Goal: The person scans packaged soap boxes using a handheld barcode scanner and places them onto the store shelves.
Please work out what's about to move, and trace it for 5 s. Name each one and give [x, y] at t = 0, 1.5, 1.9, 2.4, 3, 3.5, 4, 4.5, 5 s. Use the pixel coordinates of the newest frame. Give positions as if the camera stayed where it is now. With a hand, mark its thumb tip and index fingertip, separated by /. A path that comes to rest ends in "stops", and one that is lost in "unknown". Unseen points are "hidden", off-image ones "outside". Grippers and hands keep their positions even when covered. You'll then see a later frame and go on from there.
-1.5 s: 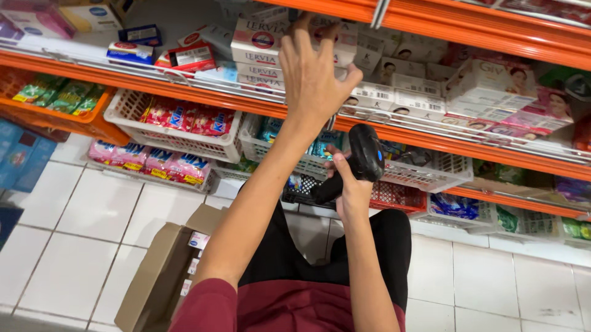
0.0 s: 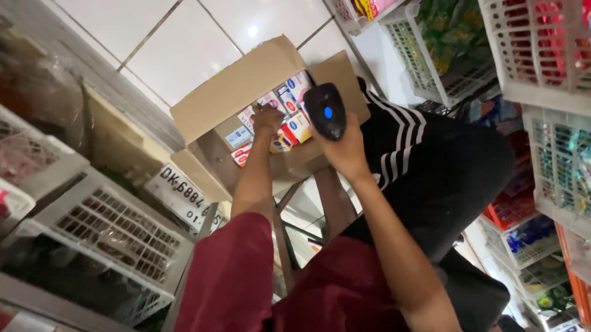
black handheld barcode scanner: [325, 113] [374, 91] [569, 189] [506, 278] outside outside outside outside outside
white and pink Lervia soap box: [270, 104] [321, 85] [483, 153] [561, 187] outside outside hidden hidden hidden
left hand: [281, 116]/[277, 116] [311, 120]/[294, 75] [438, 198]/[479, 113] [510, 205]/[577, 150] outside outside unknown
right hand: [312, 128]/[332, 115] [344, 100]/[349, 100] [512, 170]/[522, 171] [477, 297]/[514, 283] [562, 288]/outside outside outside outside outside

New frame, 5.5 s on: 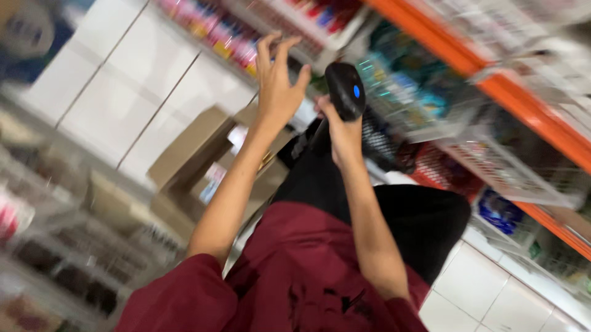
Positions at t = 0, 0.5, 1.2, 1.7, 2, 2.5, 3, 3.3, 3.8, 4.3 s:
black handheld barcode scanner: [345, 91] [249, 157] [257, 165] [244, 159] [235, 152] [278, 147] [320, 166] [385, 141] [460, 151] [479, 162]
white and pink Lervia soap box: [216, 172] [216, 172] [221, 186] [214, 179] [185, 166] [203, 121] [289, 151] [329, 180] [437, 148] outside
left hand: [306, 69]/[296, 41] [249, 197]/[244, 198] [259, 187]/[253, 188] [254, 190]/[248, 187] [232, 197]/[226, 187] [234, 141]/[248, 112] [273, 143]/[299, 125] [313, 163]/[327, 135] [412, 165]/[400, 103] [503, 14]/outside
right hand: [322, 102]/[324, 100] [251, 174]/[254, 162] [259, 177]/[259, 164] [246, 170]/[245, 157] [232, 166]/[236, 157] [267, 166]/[271, 161] [328, 187]/[329, 160] [356, 152]/[361, 137] [403, 151]/[444, 126] [445, 150]/[470, 126]

